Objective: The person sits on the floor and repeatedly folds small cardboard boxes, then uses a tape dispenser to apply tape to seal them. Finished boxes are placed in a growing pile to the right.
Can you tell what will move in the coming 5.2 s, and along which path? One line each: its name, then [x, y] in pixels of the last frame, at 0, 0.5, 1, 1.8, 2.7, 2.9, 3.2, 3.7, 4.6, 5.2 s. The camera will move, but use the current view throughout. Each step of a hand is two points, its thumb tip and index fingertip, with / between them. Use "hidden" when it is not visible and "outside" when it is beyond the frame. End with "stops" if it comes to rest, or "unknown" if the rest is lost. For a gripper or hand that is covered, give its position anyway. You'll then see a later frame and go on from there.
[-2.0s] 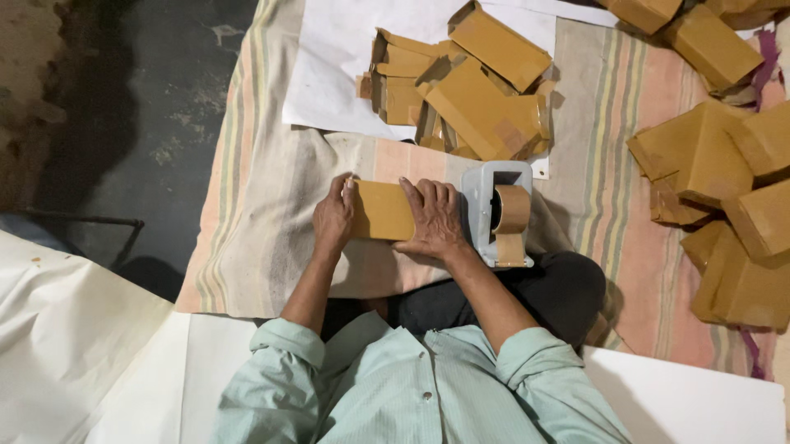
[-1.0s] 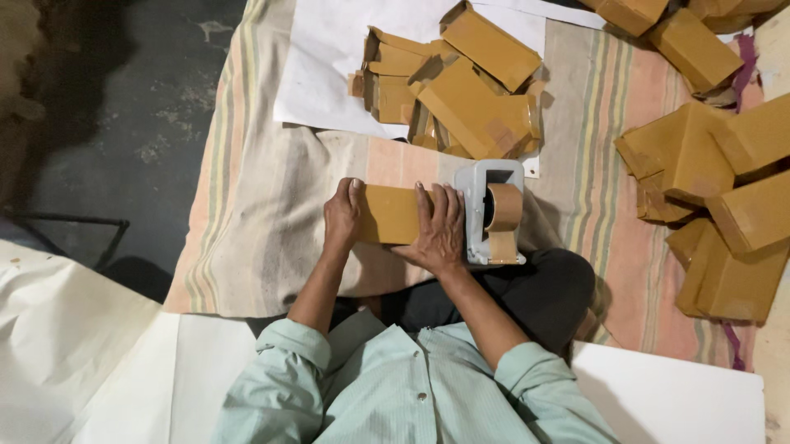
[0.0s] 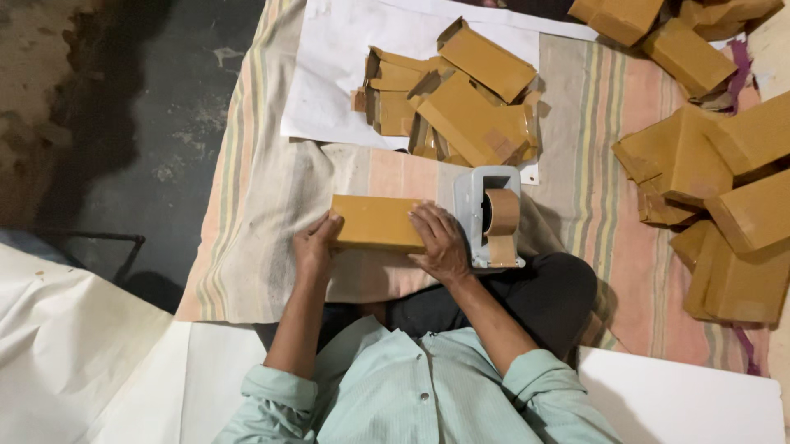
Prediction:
small brown cardboard box: [380, 223] [371, 238] [383, 247] [383, 235] [388, 234] [389, 234] [393, 239] [382, 237] [387, 243] [391, 236]
left hand: [334, 218]/[334, 215] [338, 197]/[328, 184] [360, 211]/[340, 192] [368, 272]/[363, 206] [382, 220]/[344, 196] [398, 258]/[350, 203] [362, 247]/[362, 207] [368, 260]/[364, 222] [361, 270]/[344, 214] [350, 254]/[359, 220]
right hand: [403, 254]/[411, 213] [386, 254]/[399, 235] [397, 234]/[403, 230] [399, 216]/[410, 220] [399, 213]/[411, 215] [400, 213]/[412, 214] [396, 249]/[421, 210] [393, 273]/[413, 219] [364, 268]/[356, 225] [459, 295]/[463, 292]

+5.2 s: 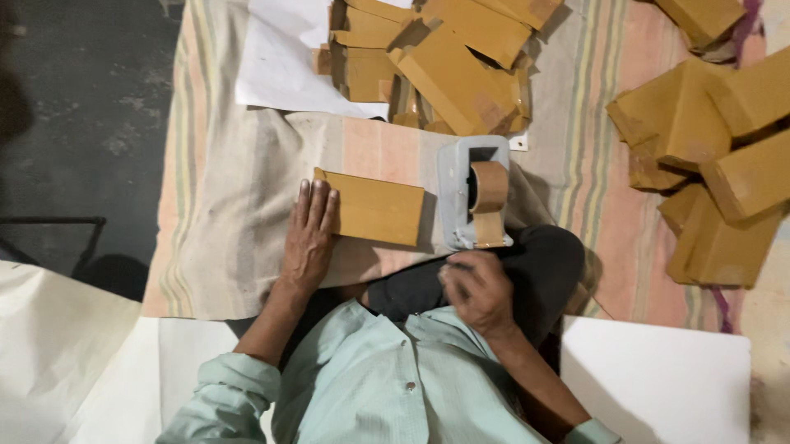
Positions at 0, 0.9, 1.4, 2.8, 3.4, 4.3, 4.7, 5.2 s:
small brown cardboard box: [368, 207] [361, 207] [362, 206] [361, 209] [353, 218] [355, 215] stops
strip of brown tape: hidden [490, 226] [489, 265] [416, 266] [306, 204] [315, 204] stops
left hand: [323, 228]/[331, 191] [332, 232]/[339, 196] [334, 230]/[340, 194] [332, 209]/[323, 205] [328, 218]/[275, 197] [325, 223]/[297, 190] [330, 224]/[300, 188] [332, 227]/[300, 187]
right hand: [445, 272]/[449, 269] [495, 217]/[504, 215] [495, 259]/[491, 271] [423, 271]/[426, 279] [307, 200]/[321, 193] [311, 201]/[329, 196] [309, 202]/[328, 196] [323, 200]/[332, 199]

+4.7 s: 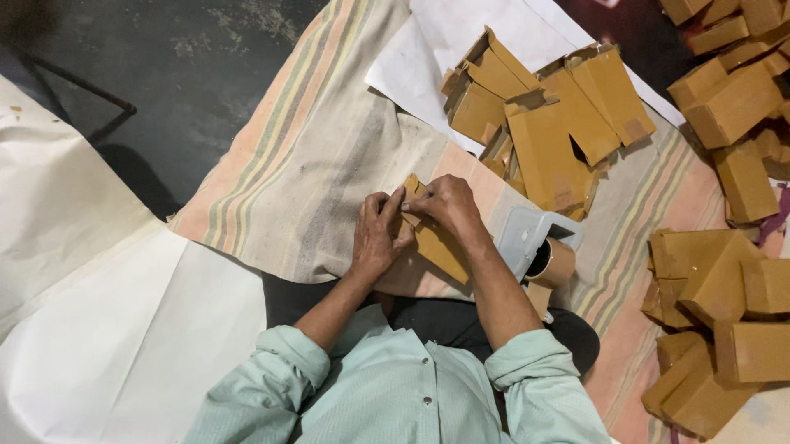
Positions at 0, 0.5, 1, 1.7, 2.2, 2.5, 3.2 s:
left hand: [408, 232]/[401, 189] [409, 236]/[402, 188] [410, 230]/[403, 184] [403, 224]/[401, 189] [394, 234]/[399, 190] [408, 193]/[406, 174] [420, 204]/[413, 173]
right hand: [407, 206]/[423, 208] [418, 210]/[424, 211] [444, 204]/[455, 207] [388, 234]/[410, 190] [378, 254]/[412, 194] [390, 268]/[412, 213] [450, 281]/[477, 252]

